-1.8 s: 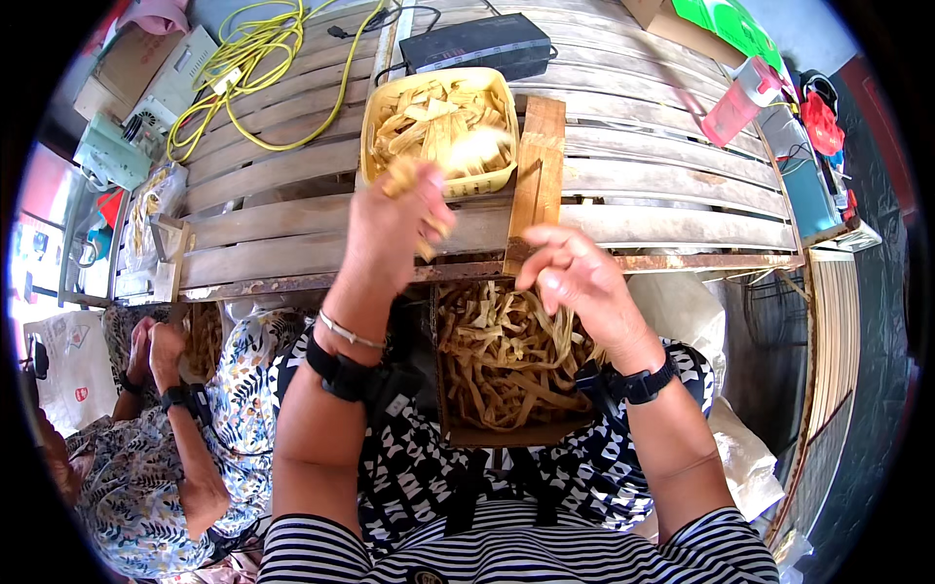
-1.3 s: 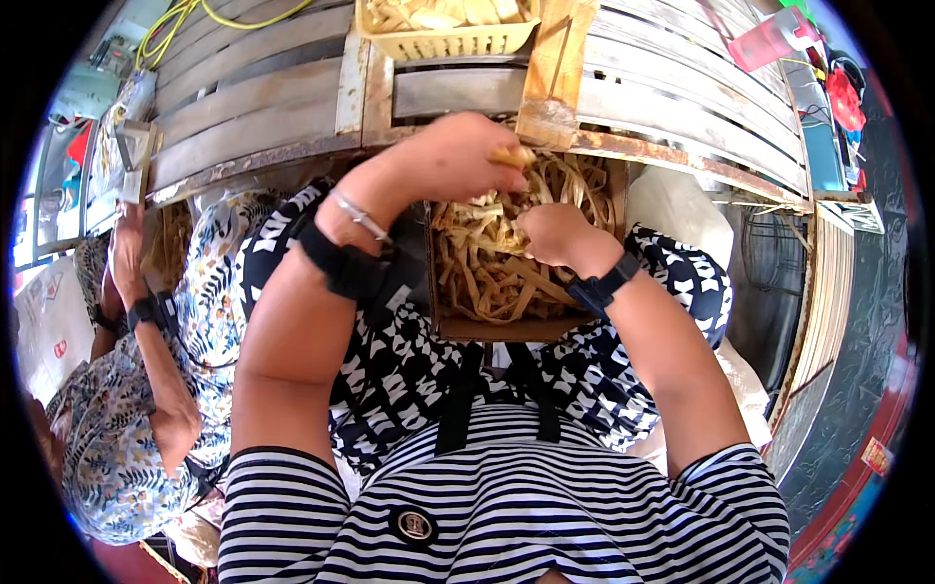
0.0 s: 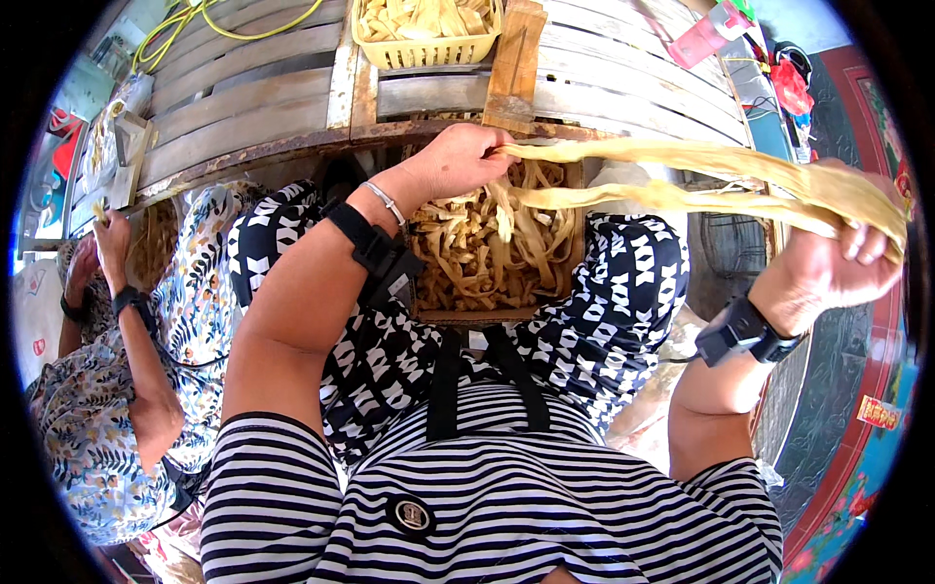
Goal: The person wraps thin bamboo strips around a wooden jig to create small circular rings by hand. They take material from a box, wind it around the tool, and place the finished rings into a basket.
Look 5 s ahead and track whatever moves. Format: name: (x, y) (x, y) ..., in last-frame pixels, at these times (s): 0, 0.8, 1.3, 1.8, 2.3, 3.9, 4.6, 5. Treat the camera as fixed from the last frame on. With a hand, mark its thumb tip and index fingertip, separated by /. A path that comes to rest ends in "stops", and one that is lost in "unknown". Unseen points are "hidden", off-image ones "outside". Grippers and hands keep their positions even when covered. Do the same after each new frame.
long pale yellow bamboo strip: (730, 166) (681, 215) (713, 212) (728, 230) (666, 140) (499, 118) (518, 131) (495, 154)
left hand: (508, 164)/(504, 161) (497, 183)/(545, 172) (534, 182)/(532, 157) (484, 149)/(479, 143) (571, 228)/(597, 179) (485, 103)/(495, 87) (494, 145)/(483, 142) (498, 121)/(502, 147)
right hand: (906, 237)/(887, 253) (833, 192)/(785, 212) (905, 316)/(867, 306) (863, 308)/(852, 268) (719, 95)/(682, 87) (507, 107)/(503, 123) (524, 145)/(538, 128) (512, 155)/(518, 161)

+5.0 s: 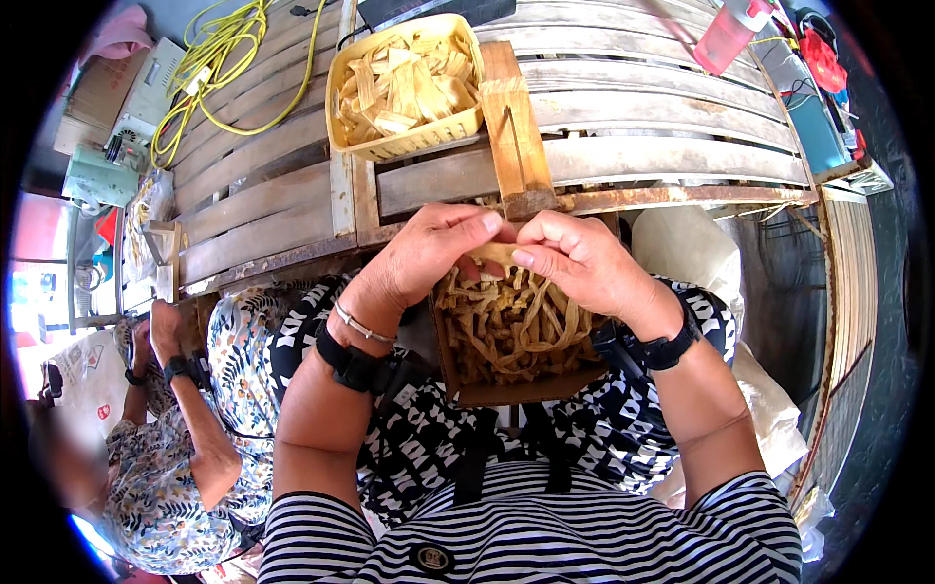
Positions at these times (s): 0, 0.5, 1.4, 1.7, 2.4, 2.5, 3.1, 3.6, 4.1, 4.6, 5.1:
long pale yellow bamboo strip: (500, 255) (523, 290) (517, 260) (500, 230) (517, 170) (524, 171) (530, 298) (504, 232) (510, 250) (498, 246) (514, 178)
left hand: (496, 219)/(510, 241) (562, 336)/(576, 316) (498, 244)/(496, 245) (461, 204)/(467, 202) (497, 171)/(495, 166) (485, 171)/(480, 172) (543, 337)/(554, 335) (506, 226)/(507, 210) (495, 239)/(498, 237) (489, 233)/(487, 221) (486, 172)/(486, 168)
right hand: (517, 257)/(528, 257) (521, 230)/(537, 259) (508, 233)/(516, 257) (537, 211)/(533, 267) (542, 159)/(559, 157) (549, 158)/(562, 153) (545, 203)/(537, 211) (523, 208)/(512, 209) (511, 226)/(514, 254) (512, 227)/(512, 250) (546, 162)/(563, 162)

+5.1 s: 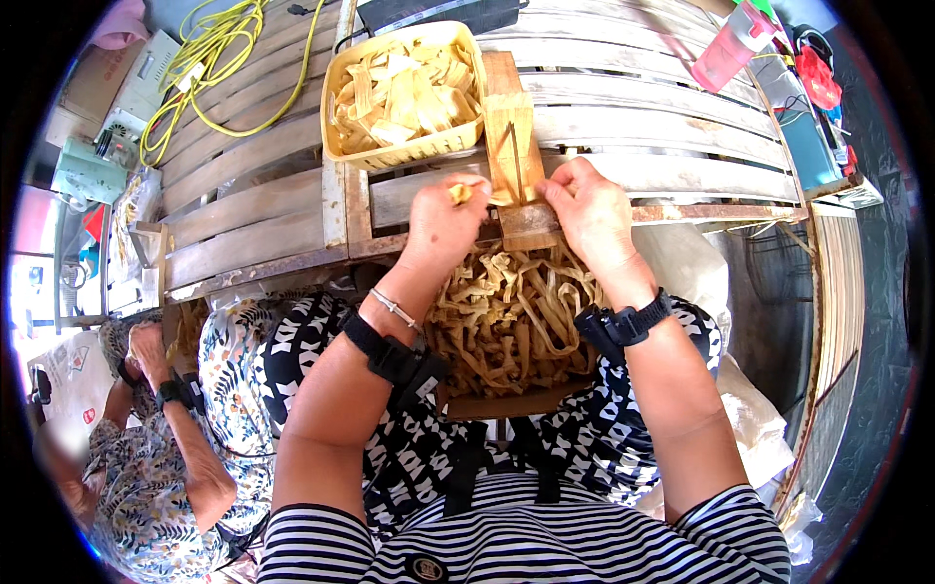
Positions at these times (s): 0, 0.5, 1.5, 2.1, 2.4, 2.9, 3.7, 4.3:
long pale yellow bamboo strip: (514, 194) (538, 327) (504, 284) (504, 265) (521, 193) (505, 242) (511, 263) (497, 263)
left hand: (487, 187)/(486, 182) (540, 321)/(532, 353) (498, 272)/(501, 265) (497, 243)/(486, 239) (496, 192)/(494, 189) (483, 204)/(488, 218) (506, 264)/(513, 245) (475, 239)/(482, 240)
right hand: (547, 179)/(563, 179) (537, 235)/(531, 228) (503, 264)/(507, 268) (517, 244)/(517, 268) (548, 188)/(557, 188) (519, 229)/(537, 220) (518, 241)/(508, 247) (527, 233)/(512, 280)

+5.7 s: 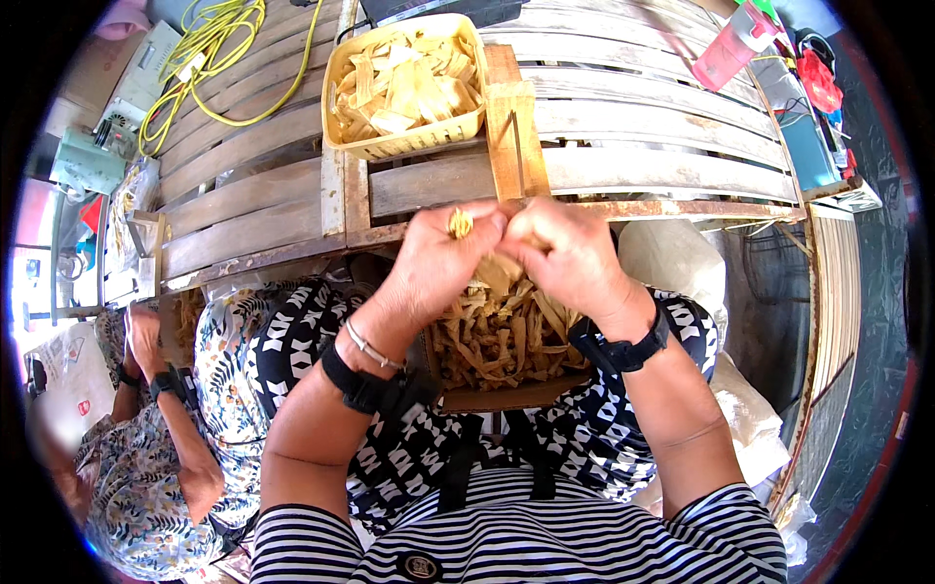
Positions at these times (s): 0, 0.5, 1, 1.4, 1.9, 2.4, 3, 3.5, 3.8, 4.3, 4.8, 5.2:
long pale yellow bamboo strip: (501, 255) (515, 267) (500, 258) (491, 269) (482, 267) (519, 181) (505, 303) (520, 280) (497, 242) (502, 263) (528, 219) (501, 261)
left hand: (499, 212)/(507, 226) (523, 285)/(542, 250) (502, 265)/(506, 240) (482, 244)/(488, 245) (494, 249)/(495, 237) (499, 176)/(492, 175) (517, 264)/(515, 276) (518, 283)/(534, 260) (498, 247)/(498, 224) (484, 244)/(492, 247) (461, 219)/(464, 184) (498, 251)/(493, 230)
right hand: (505, 243)/(526, 238) (516, 256)/(515, 267) (522, 240)/(522, 255) (510, 248)/(507, 270) (514, 240)/(509, 270) (545, 174)/(559, 174) (504, 260)/(528, 262) (507, 269)/(504, 284) (523, 229)/(516, 233) (517, 238)/(511, 273) (540, 210)/(532, 252) (515, 237)/(506, 271)

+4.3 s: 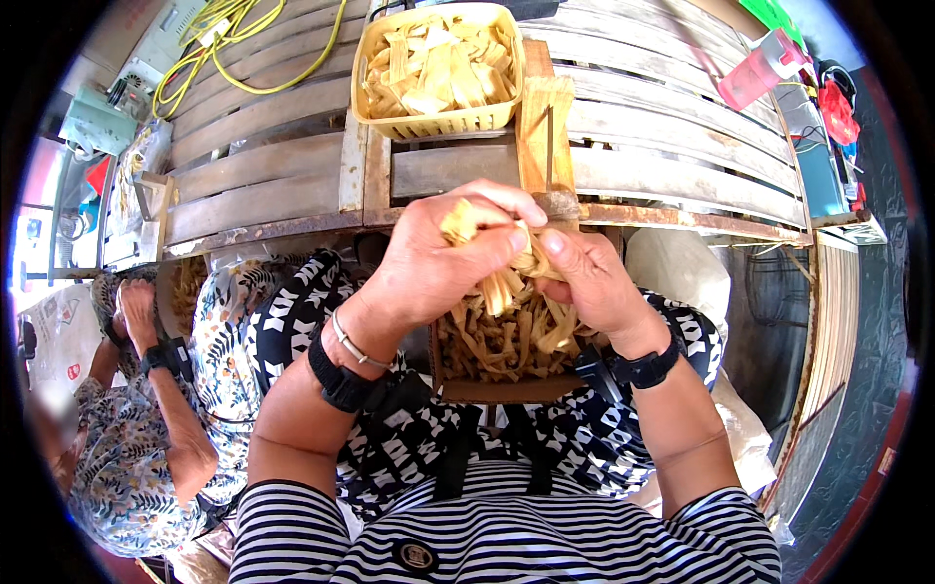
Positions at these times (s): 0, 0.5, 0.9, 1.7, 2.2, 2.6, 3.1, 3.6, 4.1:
long pale yellow bamboo strip: (526, 255) (554, 214) (524, 254) (587, 170) (535, 243) (586, 307) (556, 269) (548, 273) (516, 237)
left hand: (512, 235)/(519, 238) (492, 207)/(494, 173) (524, 243)/(518, 222) (509, 188)/(503, 182) (529, 222)/(530, 231) (596, 359)/(590, 354) (537, 280)/(515, 274) (527, 273)/(519, 265) (491, 203)/(497, 199)
right hand: (542, 232)/(530, 267) (567, 207)/(554, 248) (540, 232)/(527, 264) (583, 168)/(595, 170) (536, 254)/(551, 254) (595, 224)/(596, 242) (545, 264)/(540, 276) (543, 256)/(545, 256) (559, 233)/(549, 280)

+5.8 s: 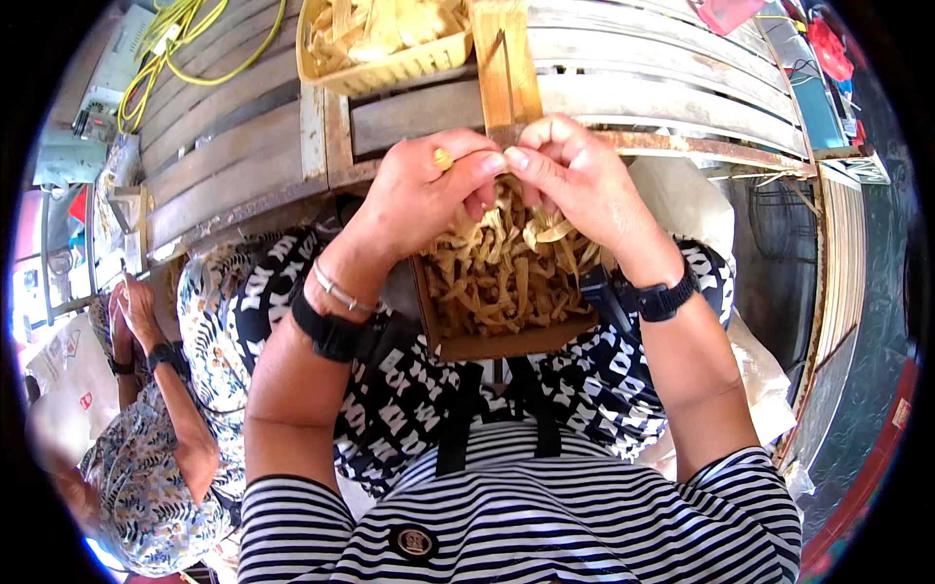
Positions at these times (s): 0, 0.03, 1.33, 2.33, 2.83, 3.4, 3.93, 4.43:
long pale yellow bamboo strip: (508, 172) (505, 165) (477, 168) (492, 186) (507, 114) (543, 262) (483, 202) (496, 206)
left hand: (496, 158)/(501, 169) (488, 157)/(495, 164) (495, 177)/(494, 154) (476, 167)/(468, 158) (465, 108)/(464, 110) (558, 320)/(536, 330) (496, 206)/(499, 176) (481, 187)/(486, 177)
right hand: (510, 155)/(520, 163) (509, 157)/(520, 165) (508, 163)/(498, 165) (508, 170)/(520, 198) (530, 103)/(548, 104) (527, 153)/(531, 170) (489, 176)/(487, 194) (494, 182)/(506, 199)

